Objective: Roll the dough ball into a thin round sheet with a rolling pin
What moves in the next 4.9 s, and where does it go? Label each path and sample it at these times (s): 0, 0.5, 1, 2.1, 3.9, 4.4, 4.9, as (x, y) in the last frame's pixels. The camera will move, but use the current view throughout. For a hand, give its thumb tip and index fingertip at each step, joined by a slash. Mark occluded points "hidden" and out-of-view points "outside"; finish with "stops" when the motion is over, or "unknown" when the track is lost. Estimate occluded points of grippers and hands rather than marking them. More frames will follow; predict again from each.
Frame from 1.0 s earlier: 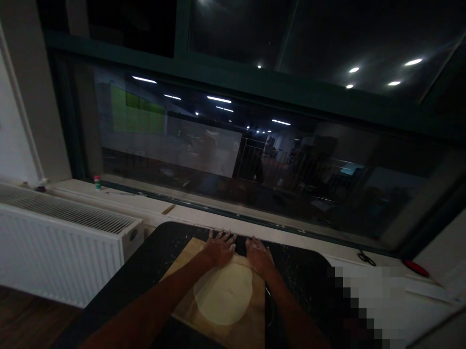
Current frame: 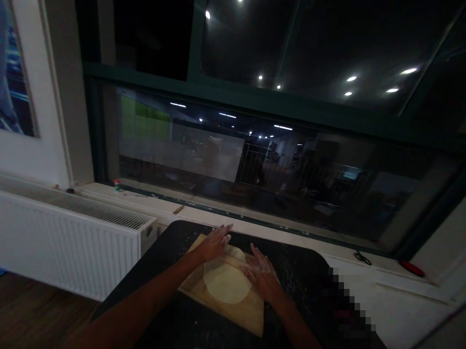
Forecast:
wooden rolling pin: (234, 259) (260, 255) (283, 251) (282, 250) (270, 253) (210, 280) (188, 295)
round dough sheet: (227, 276) (227, 272) (224, 271) (224, 280) (215, 274) (216, 274) (214, 278)
left hand: (227, 240)/(232, 230) (229, 245)/(230, 240) (235, 251)/(234, 247) (237, 259)/(240, 263) (201, 277)/(195, 289) (211, 249)/(218, 242) (190, 264)/(204, 250)

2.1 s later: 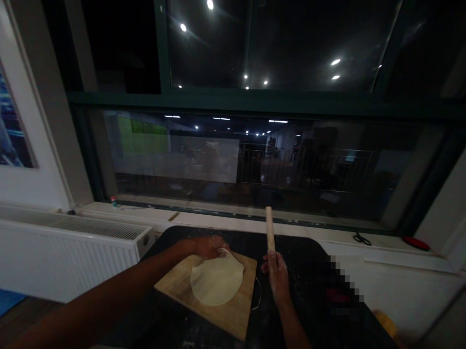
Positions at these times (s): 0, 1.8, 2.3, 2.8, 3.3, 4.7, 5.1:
wooden rolling pin: (271, 242) (258, 246) (200, 279) (179, 295) (198, 293) (189, 291) (207, 274)
round dough sheet: (216, 278) (207, 274) (206, 273) (201, 276) (210, 275) (203, 275) (205, 279)
left hand: (225, 256)/(229, 259) (188, 277)/(186, 289) (200, 249)/(208, 242) (181, 267)/(194, 252) (202, 262)/(212, 248) (182, 272)/(194, 255) (206, 248)/(213, 238)
right hand: (271, 251)/(266, 255) (260, 254)/(257, 259) (205, 292)/(207, 281) (176, 322)/(185, 294) unknown

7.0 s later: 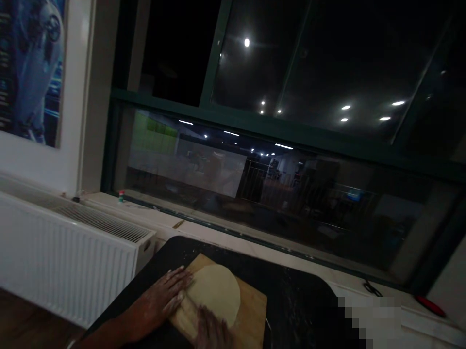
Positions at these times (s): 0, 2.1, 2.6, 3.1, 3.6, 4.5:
wooden rolling pin: (189, 310) (277, 302) (279, 302) (286, 300) (284, 298) (281, 298)
round dough sheet: (212, 298) (209, 295) (222, 286) (247, 273) (216, 300) (221, 301)
left hand: (180, 294)/(194, 276) (228, 267)/(229, 261) (239, 265)/(228, 271) (266, 243)/(255, 257) unknown
right hand: (207, 327)/(200, 306) (286, 328)/(279, 324) (288, 329)/(279, 326) (292, 326)/(281, 323) (291, 327)/(280, 327) (287, 327)/(278, 329)

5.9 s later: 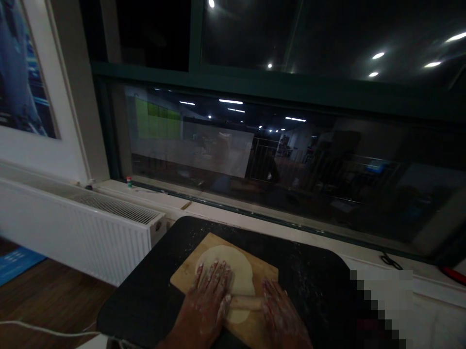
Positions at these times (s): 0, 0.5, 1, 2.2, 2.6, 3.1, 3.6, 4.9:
wooden rolling pin: (245, 303) (233, 256) (238, 269) (242, 254) (235, 286) (240, 251) (241, 246) (232, 238)
round dough sheet: (227, 280) (226, 271) (228, 274) (227, 276) (223, 270) (226, 271) (228, 270) (226, 262)
left hand: (225, 294)/(234, 270) (220, 235)/(221, 227) (222, 256)/(225, 241) (230, 234)/(235, 226) (213, 294)/(223, 270) (232, 233)/(234, 232) (233, 230)/(233, 229) (224, 220)/(220, 219)

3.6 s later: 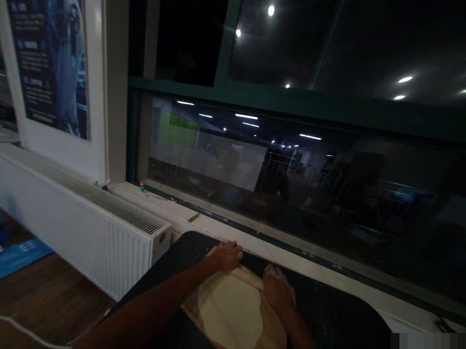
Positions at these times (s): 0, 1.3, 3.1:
wooden rolling pin: (248, 278) (238, 265) (225, 270)
round dough sheet: (231, 309) (230, 297) (225, 302)
left hand: (240, 256)/(241, 254) (231, 241)/(226, 238) (215, 255)/(222, 249)

